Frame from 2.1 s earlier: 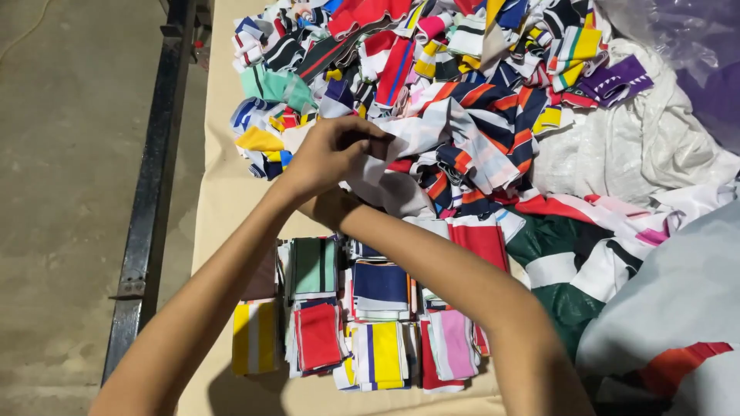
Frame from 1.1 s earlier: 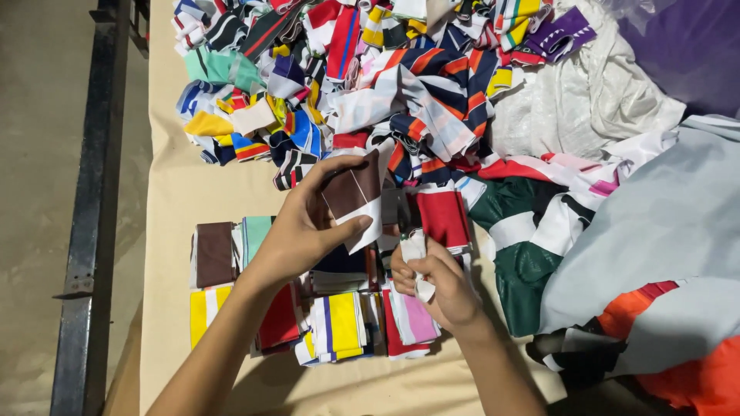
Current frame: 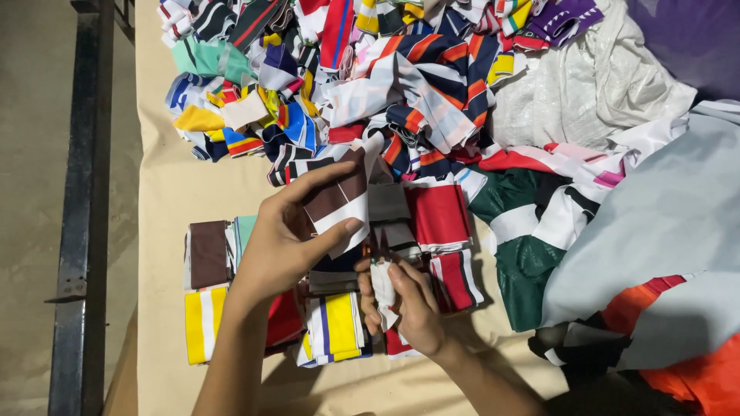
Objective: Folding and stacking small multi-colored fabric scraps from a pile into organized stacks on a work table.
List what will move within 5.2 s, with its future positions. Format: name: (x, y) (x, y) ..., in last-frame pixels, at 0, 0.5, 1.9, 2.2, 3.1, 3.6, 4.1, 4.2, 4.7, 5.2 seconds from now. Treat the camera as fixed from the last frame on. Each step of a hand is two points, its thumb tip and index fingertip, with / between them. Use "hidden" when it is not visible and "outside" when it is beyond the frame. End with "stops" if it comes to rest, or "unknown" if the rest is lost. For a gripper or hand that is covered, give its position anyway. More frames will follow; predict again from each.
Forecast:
thread snips with white-wrapped handle: (382, 275) (373, 277) (367, 273) stops
left hand: (358, 223)/(355, 169) (348, 229)/(344, 169) (346, 239)/(345, 186) (346, 243)/(351, 187) (348, 244)/(343, 172) (347, 244)/(342, 171) (347, 243)/(337, 168) stops
right hand: (391, 266)/(362, 280) (381, 257)/(366, 303) (372, 266)/(367, 296) (372, 266)/(366, 299) (373, 264)/(371, 292) (372, 264)/(372, 290) (374, 265)/(374, 292) (374, 265)/(373, 293) (374, 266)/(368, 289) (374, 269)/(372, 294)

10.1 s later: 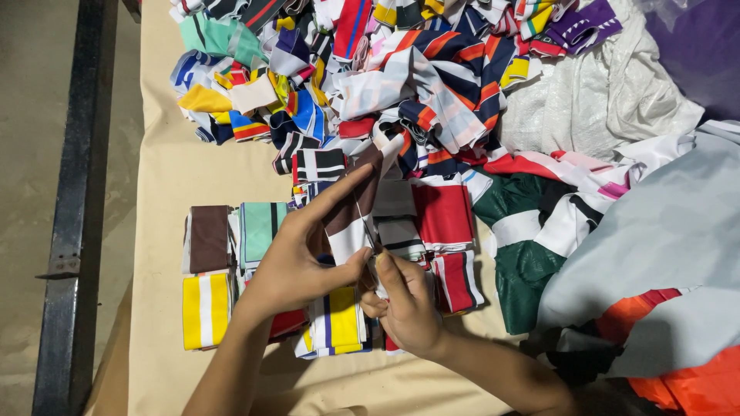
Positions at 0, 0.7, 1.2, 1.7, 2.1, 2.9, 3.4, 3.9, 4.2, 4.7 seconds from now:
brown and white fabric piece: (354, 206) (356, 207) (358, 206) (360, 204) (363, 193) (370, 176) (380, 177) stops
thread snips with white-wrapped handle: (375, 254) (376, 253) (379, 254) (383, 254) (376, 240) (386, 221) (399, 222) stops
left hand: (365, 250)/(367, 169) (367, 251)/(372, 170) (371, 253)/(377, 172) (360, 226)/(370, 170) (354, 211)/(373, 149) (373, 201)/(385, 127) (386, 206)/(397, 124) (386, 205)/(395, 119) stops
right hand: (383, 259)/(375, 282) (383, 257)/(374, 280) (385, 255)/(383, 283) (383, 255)/(373, 280) (382, 237)/(370, 247) (395, 224)/(380, 243) (405, 224)/(394, 254) (405, 225)/(394, 252) (404, 223)/(398, 254) (408, 224)/(391, 246)

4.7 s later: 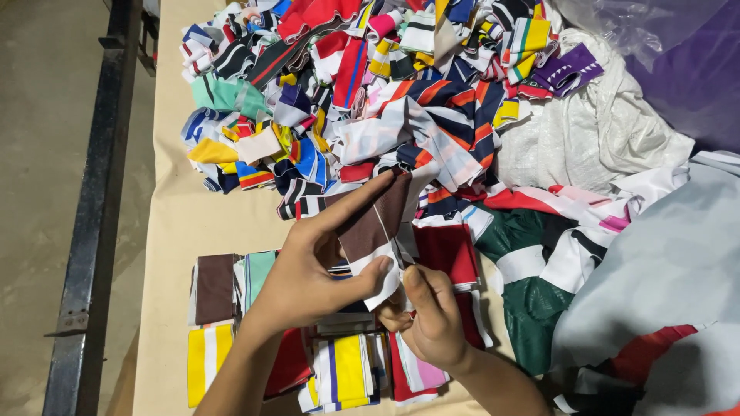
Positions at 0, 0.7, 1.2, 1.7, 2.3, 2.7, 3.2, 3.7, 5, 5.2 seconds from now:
brown and white fabric piece: (376, 231) (375, 233) (368, 235) (368, 237) (373, 237) (375, 238) (377, 241) (377, 240) (377, 247) (377, 247)
left hand: (382, 259)/(388, 175) (380, 262)/(389, 178) (376, 263)/(381, 177) (375, 267)/(381, 180) (378, 268)/(387, 181) (379, 268)/(389, 182) (382, 273)/(393, 183) (382, 274)/(393, 184) (383, 280)/(398, 187) (385, 282)/(399, 187)
right hand: (409, 271)/(393, 294) (406, 274)/(401, 299) (404, 278)/(394, 302) (403, 280)/(401, 308) (403, 276)/(388, 296) (404, 273)/(394, 299) (406, 271)/(391, 297) (406, 272)/(399, 300) stops

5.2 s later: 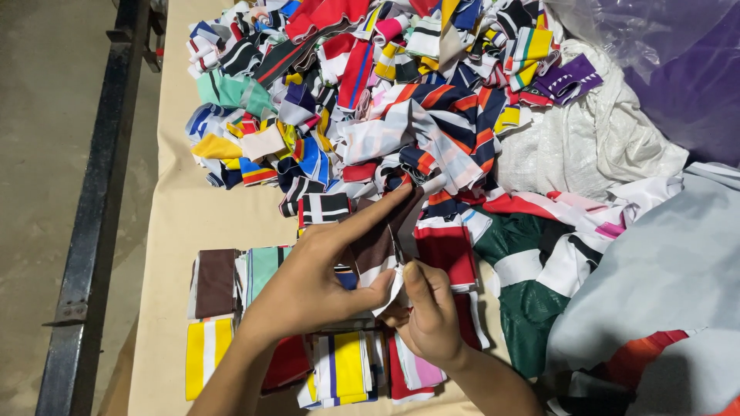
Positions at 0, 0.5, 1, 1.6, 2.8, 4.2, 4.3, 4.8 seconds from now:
brown and white fabric piece: (384, 243) (382, 239) (376, 226) (380, 237) (382, 240) stops
left hand: (390, 276)/(406, 184) (391, 276)/(406, 186) (375, 252)/(392, 182) (382, 267)/(399, 186) (385, 271)/(403, 183) (389, 263)/(404, 186) stops
right hand: (411, 266)/(402, 296) (409, 268)/(397, 296) (405, 268)/(400, 293) (405, 270)/(390, 291) (406, 269)/(391, 293) (406, 268)/(388, 288) (406, 268)/(392, 291) (407, 268)/(394, 295)

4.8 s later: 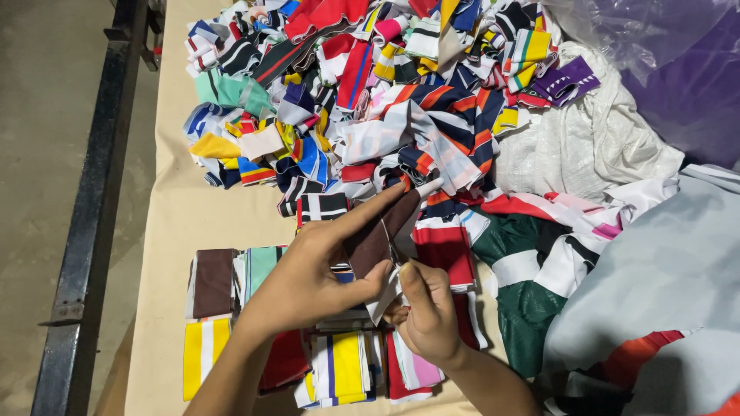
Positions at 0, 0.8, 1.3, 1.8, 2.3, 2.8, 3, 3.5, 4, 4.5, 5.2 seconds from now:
left hand: (388, 265)/(401, 186) (392, 270)/(407, 188) (391, 272)/(407, 186) (382, 240)/(401, 193) (382, 258)/(393, 183) (389, 268)/(401, 184) (390, 268)/(401, 182) (389, 268)/(401, 180) (394, 272)/(402, 184) (388, 273)/(400, 181) (394, 280)/(406, 187)

